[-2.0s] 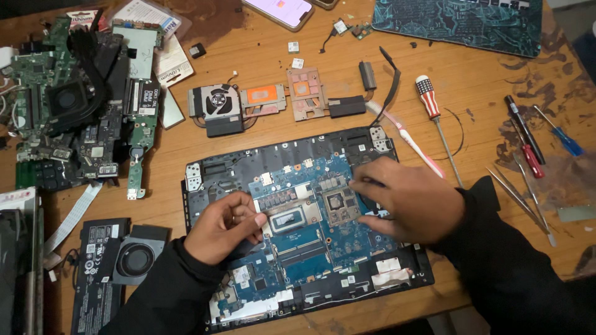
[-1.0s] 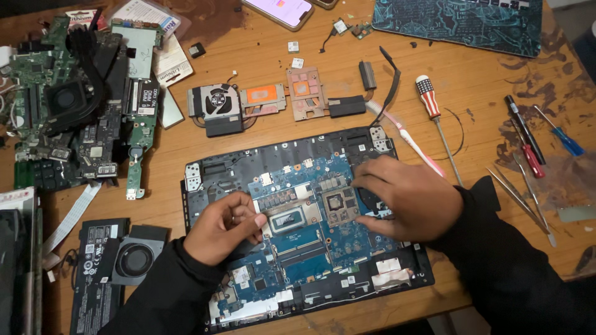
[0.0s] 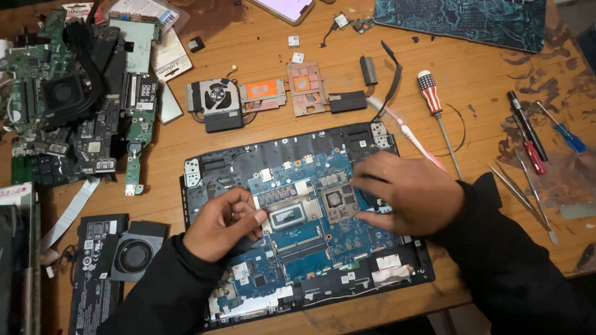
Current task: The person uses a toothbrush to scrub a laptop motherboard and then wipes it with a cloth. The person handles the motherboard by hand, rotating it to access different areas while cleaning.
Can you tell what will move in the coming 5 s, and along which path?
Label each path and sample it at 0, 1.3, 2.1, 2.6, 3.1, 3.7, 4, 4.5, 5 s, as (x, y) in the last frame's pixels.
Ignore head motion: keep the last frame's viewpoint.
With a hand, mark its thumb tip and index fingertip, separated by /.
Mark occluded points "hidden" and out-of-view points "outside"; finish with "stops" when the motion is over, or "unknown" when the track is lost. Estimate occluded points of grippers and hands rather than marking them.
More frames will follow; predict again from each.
right hand: (360, 217)/(355, 182) (359, 218)/(354, 179) (360, 219)/(353, 181) (360, 219)/(350, 184) (357, 214)/(351, 181) (360, 214)/(352, 182) (360, 214)/(350, 182) (357, 220)/(342, 183) (359, 220)/(341, 183)

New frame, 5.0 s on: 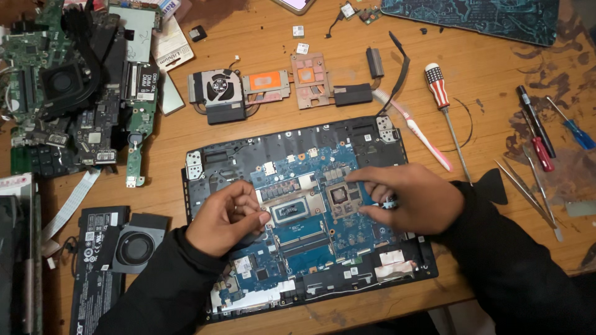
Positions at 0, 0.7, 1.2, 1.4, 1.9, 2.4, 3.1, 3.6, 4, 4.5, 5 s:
right hand: (364, 215)/(346, 178) (362, 216)/(350, 181) (360, 217)/(349, 183) (359, 215)/(348, 182) (363, 205)/(349, 178) (371, 217)/(357, 176) (368, 209)/(365, 176) (353, 214)/(356, 157) (347, 220)/(356, 150) (348, 219)/(357, 142) (354, 220)/(357, 130)

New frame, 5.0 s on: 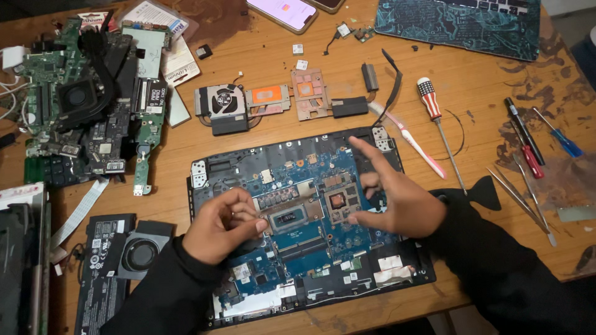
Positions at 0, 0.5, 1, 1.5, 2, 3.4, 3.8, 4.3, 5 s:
right hand: (351, 223)/(352, 138) (355, 219)/(345, 136) (342, 224)/(346, 134) (345, 223)/(346, 137) (341, 224)/(340, 137) (362, 210)/(343, 139) (361, 200)/(353, 153) (357, 192)/(352, 196) (349, 189)/(362, 192)

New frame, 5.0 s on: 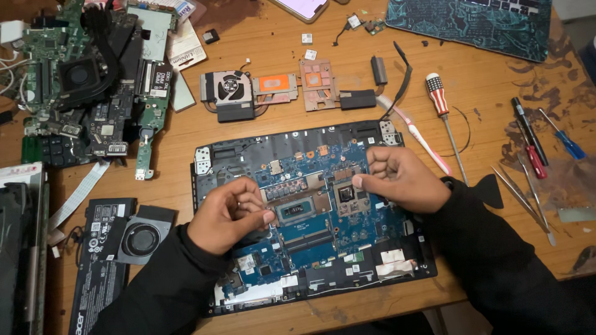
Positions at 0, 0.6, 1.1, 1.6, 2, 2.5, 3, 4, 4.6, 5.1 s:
right hand: (357, 182)/(370, 185) (364, 179)/(360, 177) (371, 189)/(370, 178) (377, 186)/(367, 177) (377, 184)/(367, 177) (381, 175)/(377, 158) (363, 214)/(347, 178) (366, 216)/(363, 179) (362, 205)/(360, 173) (364, 211)/(361, 175)

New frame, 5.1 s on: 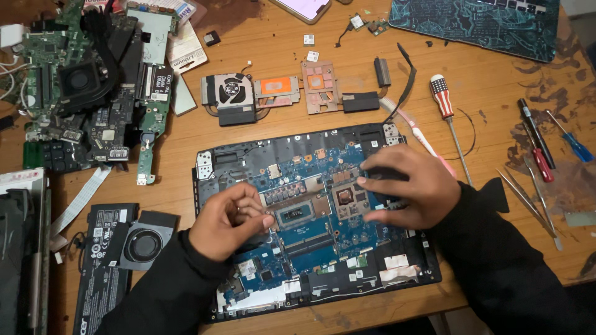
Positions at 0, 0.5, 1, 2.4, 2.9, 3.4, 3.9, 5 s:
blue laptop motherboard: (306, 225) (307, 226) (305, 225) (305, 220) (308, 213) (308, 213) (308, 212) (314, 220)
left hand: (270, 221)/(262, 212) (269, 229)/(261, 218) (267, 222)/(259, 213) (282, 207)/(264, 180) (341, 223)/(333, 150) (339, 222)/(341, 153) (340, 222)/(344, 155) (354, 226)/(356, 194)
right hand: (367, 219)/(364, 182) (373, 195)/(374, 146) (367, 190)/(359, 182) (368, 210)/(358, 185) (372, 209)/(362, 180) (369, 212)/(361, 182) (360, 214)/(356, 182) (372, 194)/(378, 194)

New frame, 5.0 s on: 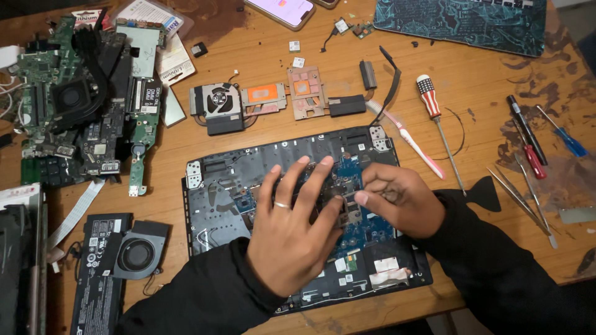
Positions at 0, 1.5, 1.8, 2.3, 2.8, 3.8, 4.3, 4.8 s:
square copper shim plate with cutouts: (346, 208) (339, 205) stops
left hand: (338, 231)/(338, 199) (331, 231)/(332, 196) (332, 231)/(333, 196) (333, 231)/(332, 193) (305, 196)/(278, 143) (328, 225)/(318, 184) (330, 224)/(319, 192) (330, 224)/(320, 193)
right hand: (360, 199)/(366, 198) (360, 221)/(346, 185) (360, 219)/(347, 184) (353, 220)/(343, 188) (355, 212)/(345, 184) (356, 197)/(342, 184) (357, 202)/(343, 183) (352, 201)/(340, 185)

